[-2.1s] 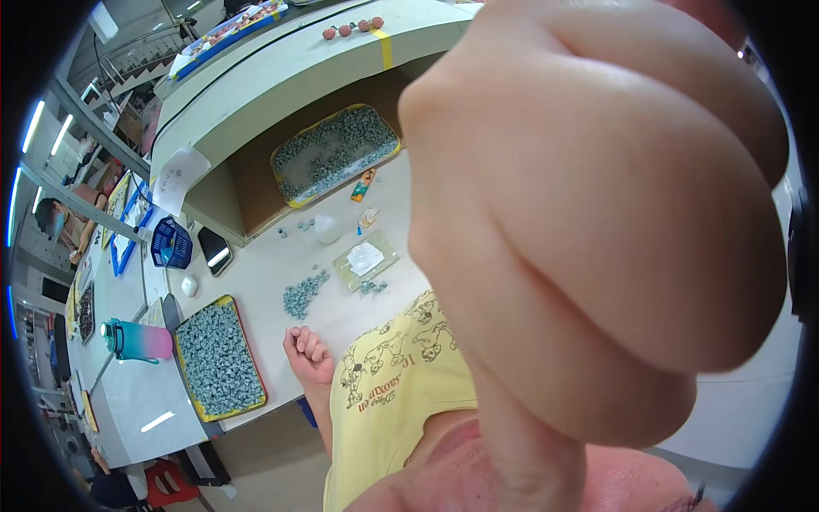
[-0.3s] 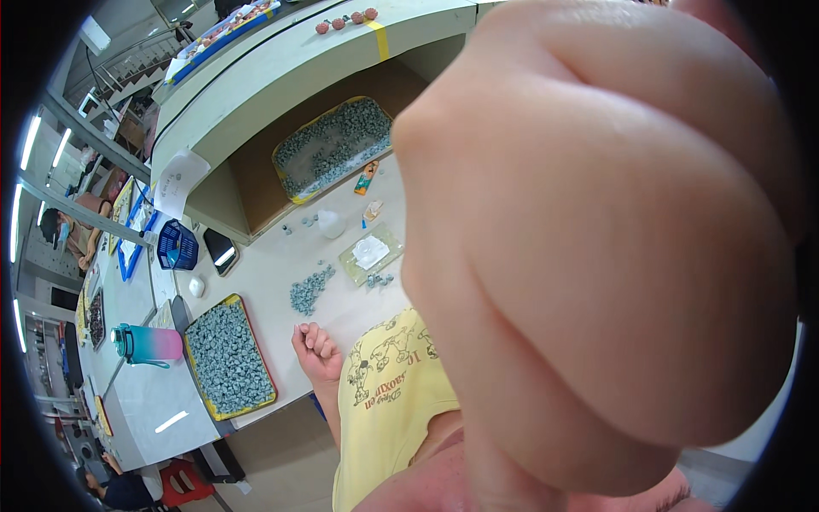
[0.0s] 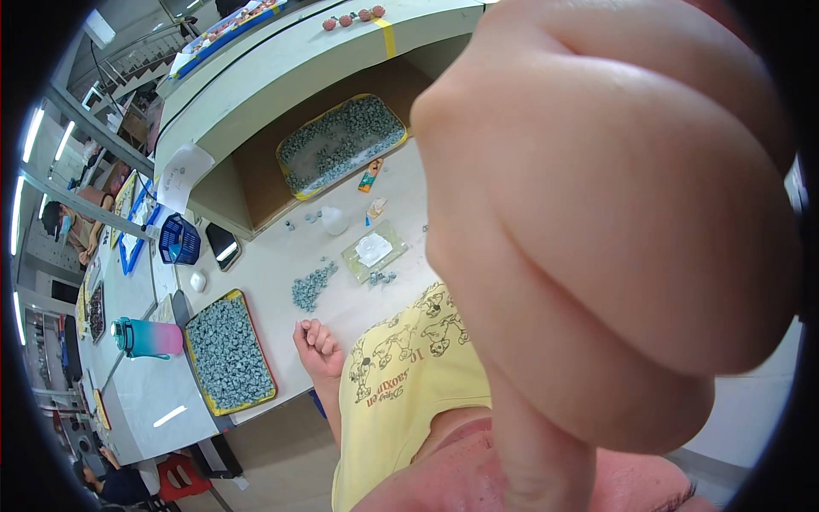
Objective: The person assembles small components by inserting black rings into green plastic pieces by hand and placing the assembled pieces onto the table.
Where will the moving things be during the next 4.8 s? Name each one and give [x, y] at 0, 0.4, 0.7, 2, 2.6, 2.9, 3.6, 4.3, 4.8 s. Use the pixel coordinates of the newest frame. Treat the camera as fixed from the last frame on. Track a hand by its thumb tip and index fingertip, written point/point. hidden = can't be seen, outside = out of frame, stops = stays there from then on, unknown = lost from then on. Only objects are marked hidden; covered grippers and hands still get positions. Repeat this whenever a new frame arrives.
left hand: [297, 324]/[306, 329] [297, 320]/[306, 325] [294, 324]/[302, 329] [291, 307]/[298, 311] [282, 314]/[289, 307] [275, 319]/[281, 308] [326, 258]/[335, 252] [346, 234]/[357, 237] [347, 235]/[354, 236]

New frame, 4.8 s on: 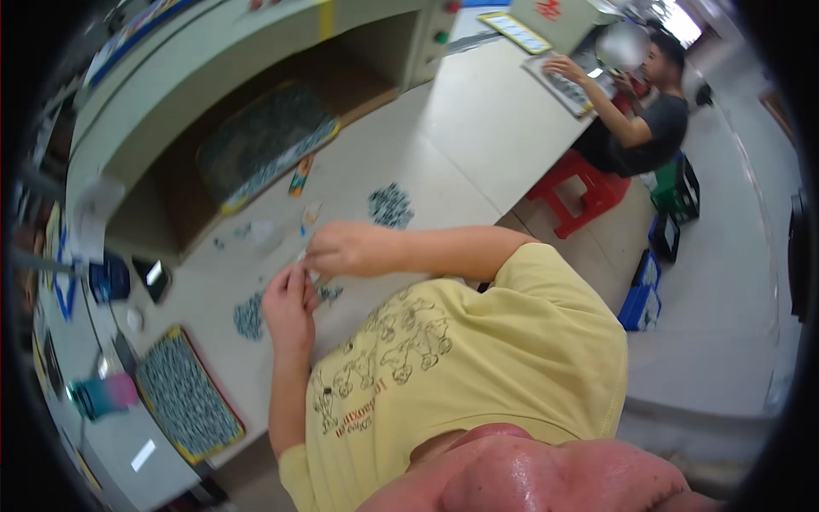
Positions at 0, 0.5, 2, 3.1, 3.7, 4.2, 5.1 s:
green plastic piece with black ring: hidden hidden [261, 271] [255, 295] [255, 294] hidden hidden
left hand: [297, 268]/[305, 268] [255, 271]/[261, 265] [249, 282]/[259, 288] [246, 289]/[256, 308] [246, 294]/[262, 297] [276, 282]/[287, 303] [264, 280]/[277, 279]
right hand: [329, 273]/[311, 264] [293, 242]/[282, 240] [269, 270]/[270, 269] [269, 290]/[257, 292] [261, 295]/[259, 295] [306, 224]/[300, 220] [278, 277]/[262, 274]

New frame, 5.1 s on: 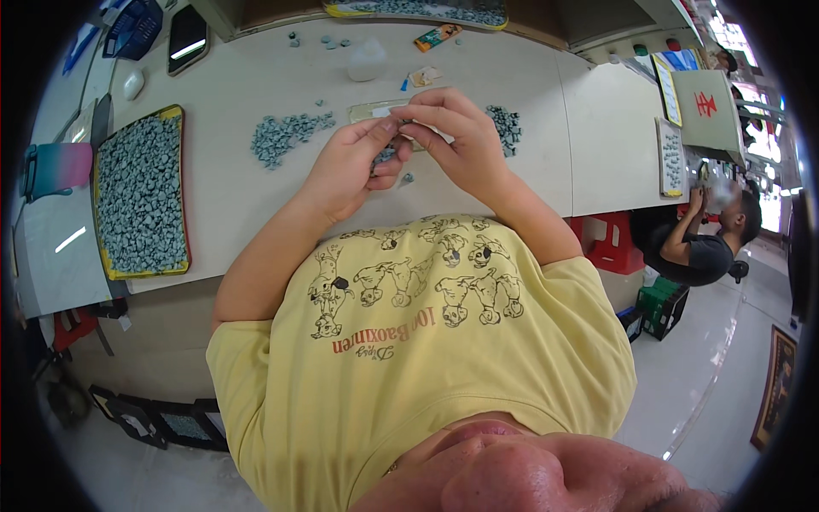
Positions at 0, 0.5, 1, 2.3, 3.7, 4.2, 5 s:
handful of small green plastic pieces: [384, 155] hidden hidden hidden [347, 137] [370, 145] hidden
green plastic piece with black ring: hidden hidden [402, 115] [415, 105] [385, 120] hidden hidden
left hand: [393, 121]/[410, 134] [383, 120]/[392, 130] [361, 109]/[378, 101] [372, 109]/[383, 102] [374, 120]/[373, 133] [398, 135]/[390, 146] [385, 126]/[397, 127]
right hand: [413, 132]/[401, 113] [409, 133]/[399, 120] [423, 131]/[410, 116] [424, 116]/[424, 113] [396, 128]/[396, 123] [460, 115]/[451, 105] [427, 126]/[420, 113]

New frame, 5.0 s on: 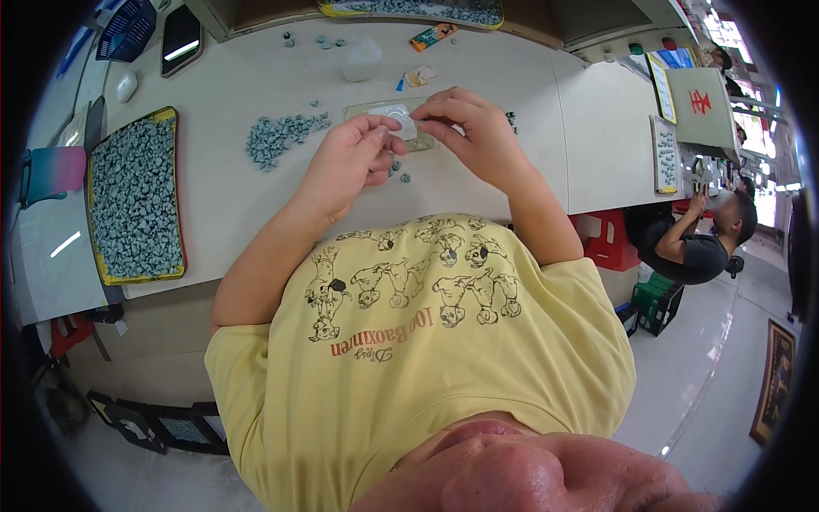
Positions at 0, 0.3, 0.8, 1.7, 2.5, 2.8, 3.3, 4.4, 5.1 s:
green plastic piece with black ring: hidden [398, 131] [402, 123] [399, 111] [360, 132] [355, 135] [361, 135] [361, 137] [375, 125]
left hand: [385, 129]/[398, 130] [388, 127]/[402, 143] [377, 122]/[394, 126] [351, 111]/[361, 118] [348, 116]/[341, 152] [344, 118]/[344, 154] [344, 120]/[358, 151] [347, 123]/[364, 141] [358, 117]/[367, 151]
right hand: [428, 129]/[422, 116] [409, 135]/[407, 123] [419, 137]/[412, 125] [409, 126]/[410, 118] [381, 142]/[376, 134] [378, 149]/[368, 139] [366, 143]/[371, 139] [373, 141]/[368, 133] [389, 134]/[385, 123]

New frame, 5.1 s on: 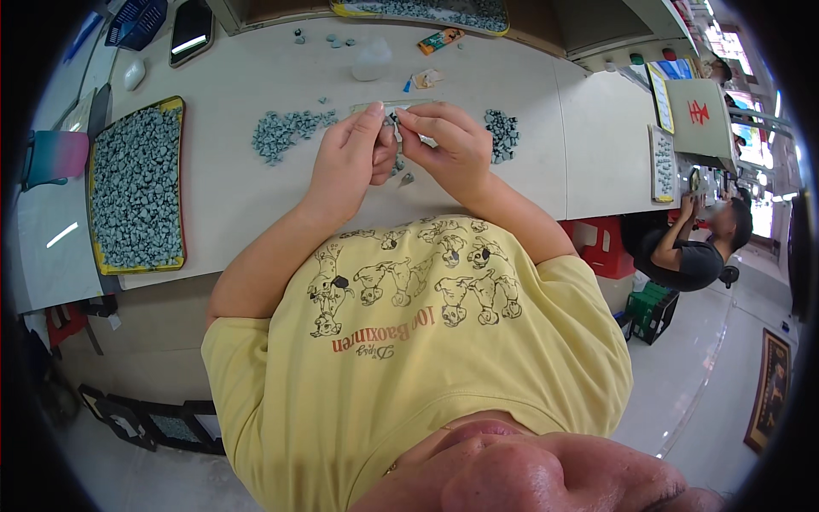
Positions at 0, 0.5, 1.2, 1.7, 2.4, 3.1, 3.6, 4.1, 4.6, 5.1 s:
handful of small green plastic pieces: hidden hidden hidden hidden hidden [396, 162] [393, 153] [390, 144] hidden hidden
green plastic piece with black ring: [393, 118] [417, 120] [419, 126] [424, 127] [420, 122] hidden hidden hidden hidden hidden
left hand: [377, 108]/[384, 142] [403, 127]/[409, 143] [405, 130]/[410, 146] [412, 129]/[412, 147] [407, 121]/[402, 148] [413, 135]/[420, 142] [424, 134]/[430, 148] [399, 120]/[413, 127] [380, 108]/[396, 105] [384, 109]/[392, 117]
right hand: [405, 127]/[402, 115] [422, 128]/[426, 123] [428, 132]/[431, 129] [431, 133]/[436, 130] [434, 133]/[427, 118] [486, 145]/[477, 132] [438, 142]/[437, 128] [445, 131]/[438, 120] [433, 130]/[425, 119] [434, 113]/[431, 117]

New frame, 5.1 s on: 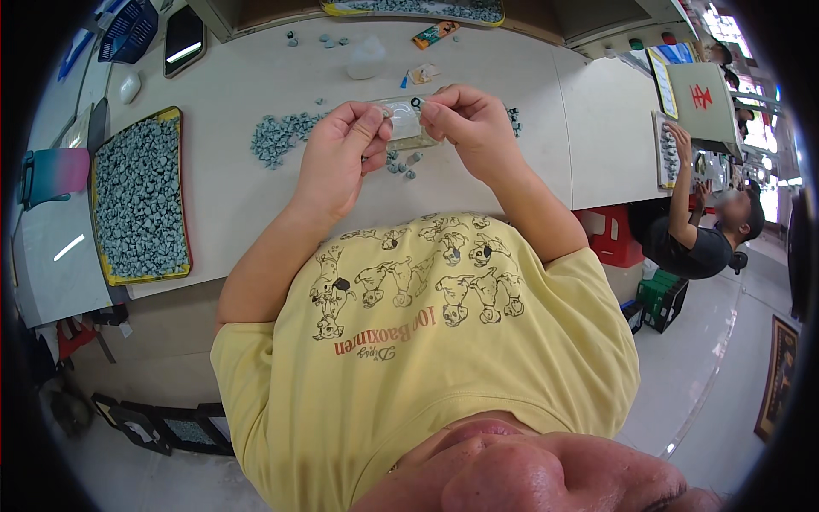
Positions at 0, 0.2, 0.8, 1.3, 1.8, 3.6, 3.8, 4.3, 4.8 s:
green plastic piece with black ring: [416, 102] [403, 106] [381, 118] [376, 121] [384, 126] hidden hidden hidden hidden
left hand: [375, 107]/[385, 115] [369, 107]/[381, 124] [369, 109]/[379, 127] [365, 112]/[370, 131] [377, 118]/[370, 134] [364, 99]/[381, 108] [369, 108]/[387, 108] [378, 146]/[380, 142] [391, 151]/[394, 149]
right hand: [427, 109]/[424, 113] [414, 117]/[415, 109] [402, 130]/[393, 120] [392, 133]/[386, 124] [396, 138]/[392, 128] [446, 131]/[441, 124] [435, 168]/[427, 157] [426, 173]/[420, 156] [447, 156]/[444, 140]

